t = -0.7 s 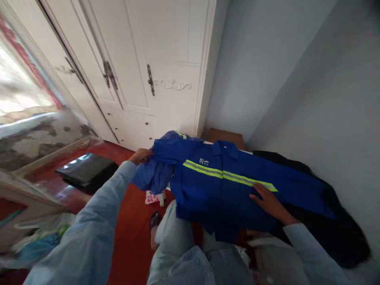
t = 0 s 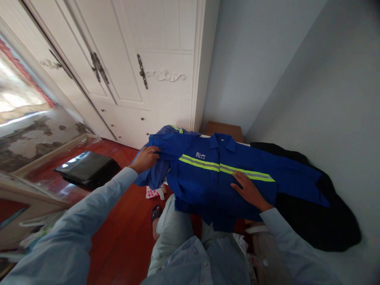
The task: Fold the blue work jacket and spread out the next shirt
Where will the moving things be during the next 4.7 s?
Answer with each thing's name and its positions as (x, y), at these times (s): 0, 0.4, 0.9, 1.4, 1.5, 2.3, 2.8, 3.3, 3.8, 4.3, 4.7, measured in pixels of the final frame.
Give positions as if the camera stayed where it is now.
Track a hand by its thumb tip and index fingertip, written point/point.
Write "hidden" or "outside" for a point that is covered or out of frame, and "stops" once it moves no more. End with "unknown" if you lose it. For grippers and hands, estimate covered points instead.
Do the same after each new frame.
left hand: (156, 157)/(159, 159) (201, 165)/(202, 154) (192, 162)/(187, 153) (180, 165)/(170, 156) (175, 163)/(163, 161) (188, 159)/(181, 158) (189, 152)/(185, 145) stops
right hand: (231, 184)/(230, 174) (207, 173)/(208, 162) (245, 175)/(248, 166) (273, 186)/(277, 179) (287, 190)/(292, 185) (298, 188)/(299, 182) (291, 176)/(296, 173) (310, 195)/(315, 192) (332, 203)/(326, 198) (318, 180)/(317, 184) (318, 182)/(325, 182)

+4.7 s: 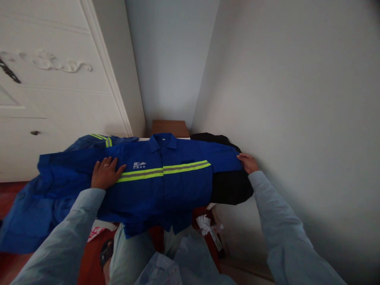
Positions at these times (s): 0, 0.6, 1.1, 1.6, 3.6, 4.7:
blue work jacket with reflective chest stripe: (164, 184) (164, 183) (165, 184) (164, 186) (164, 198) (164, 200)
left hand: (124, 166)/(116, 159) (123, 167)/(116, 159) (124, 167)/(117, 159) (137, 182)/(137, 171) (96, 225)/(90, 219) unknown
right hand: (235, 157)/(238, 155) (220, 157)/(224, 151) (221, 159)/(226, 154) (174, 199)/(175, 183) (213, 213)/(208, 208) (224, 219)/(222, 217)

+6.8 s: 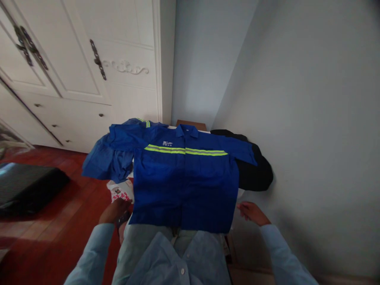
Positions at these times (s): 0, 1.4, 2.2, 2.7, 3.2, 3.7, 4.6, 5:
blue work jacket with reflective chest stripe: (184, 175) (184, 171) (184, 172) (185, 172) (184, 170) (184, 171) (184, 168) (184, 166)
left hand: (136, 197)/(132, 204) (186, 152)/(183, 145) unknown
right hand: (235, 204)/(239, 210) (245, 155)/(248, 159) (230, 158)/(239, 161) (233, 160)/(238, 161) (226, 150)/(227, 152) (204, 133)/(203, 132) (204, 131)/(204, 132) (198, 132)/(198, 131)

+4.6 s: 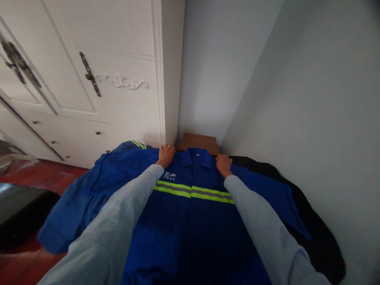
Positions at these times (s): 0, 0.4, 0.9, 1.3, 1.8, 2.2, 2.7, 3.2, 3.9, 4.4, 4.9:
blue work jacket with reflective chest stripe: (191, 217) (190, 216) (189, 220) (187, 225) (188, 228) (189, 227) (189, 224) (189, 223) (186, 220) (190, 227) (189, 230)
left hand: (175, 151)/(174, 151) (192, 172)/(189, 164) (180, 177)/(178, 166) (183, 207)/(182, 188) (166, 208)/(166, 190) (161, 206)/(160, 189) (136, 187)/(139, 176) (112, 176)/(115, 169) (134, 167)/(134, 159) (161, 191)/(161, 179) (155, 228)/(154, 202)
right hand: (218, 158)/(217, 159) (210, 163)/(209, 159) (212, 189)/(216, 178) (189, 193)/(194, 181) (210, 203)/(212, 188) (217, 201)/(221, 188) (239, 189)/(244, 180) unknown

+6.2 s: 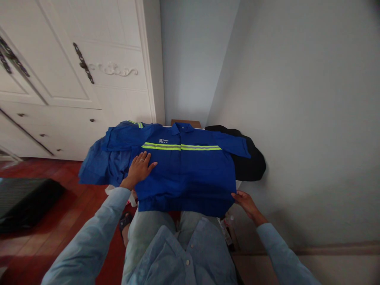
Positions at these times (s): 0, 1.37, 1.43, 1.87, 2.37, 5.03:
blue work jacket with reflective chest stripe: (180, 166) (182, 168) (182, 169) (181, 172) (180, 175) (180, 167)
right hand: (231, 193)/(230, 195) (218, 208)/(216, 207) (219, 209)/(217, 207) (234, 212)/(235, 199) (251, 206)/(243, 199) (235, 144)/(237, 146)

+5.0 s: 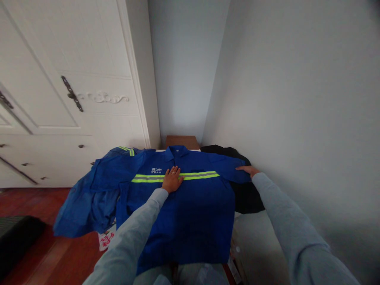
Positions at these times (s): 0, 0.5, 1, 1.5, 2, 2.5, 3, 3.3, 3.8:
left hand: (183, 176)/(180, 169) (183, 176)/(181, 169) (183, 177)/(180, 169) (198, 177)/(196, 169) (205, 184)/(201, 174) (170, 176)/(173, 176) (100, 177)/(94, 183) (110, 169)/(107, 170) (163, 174)/(168, 170)
right hand: (234, 168)/(236, 169) (225, 152)/(225, 153) (189, 169)/(192, 168) (200, 173)/(200, 166) (202, 163)/(206, 157) stops

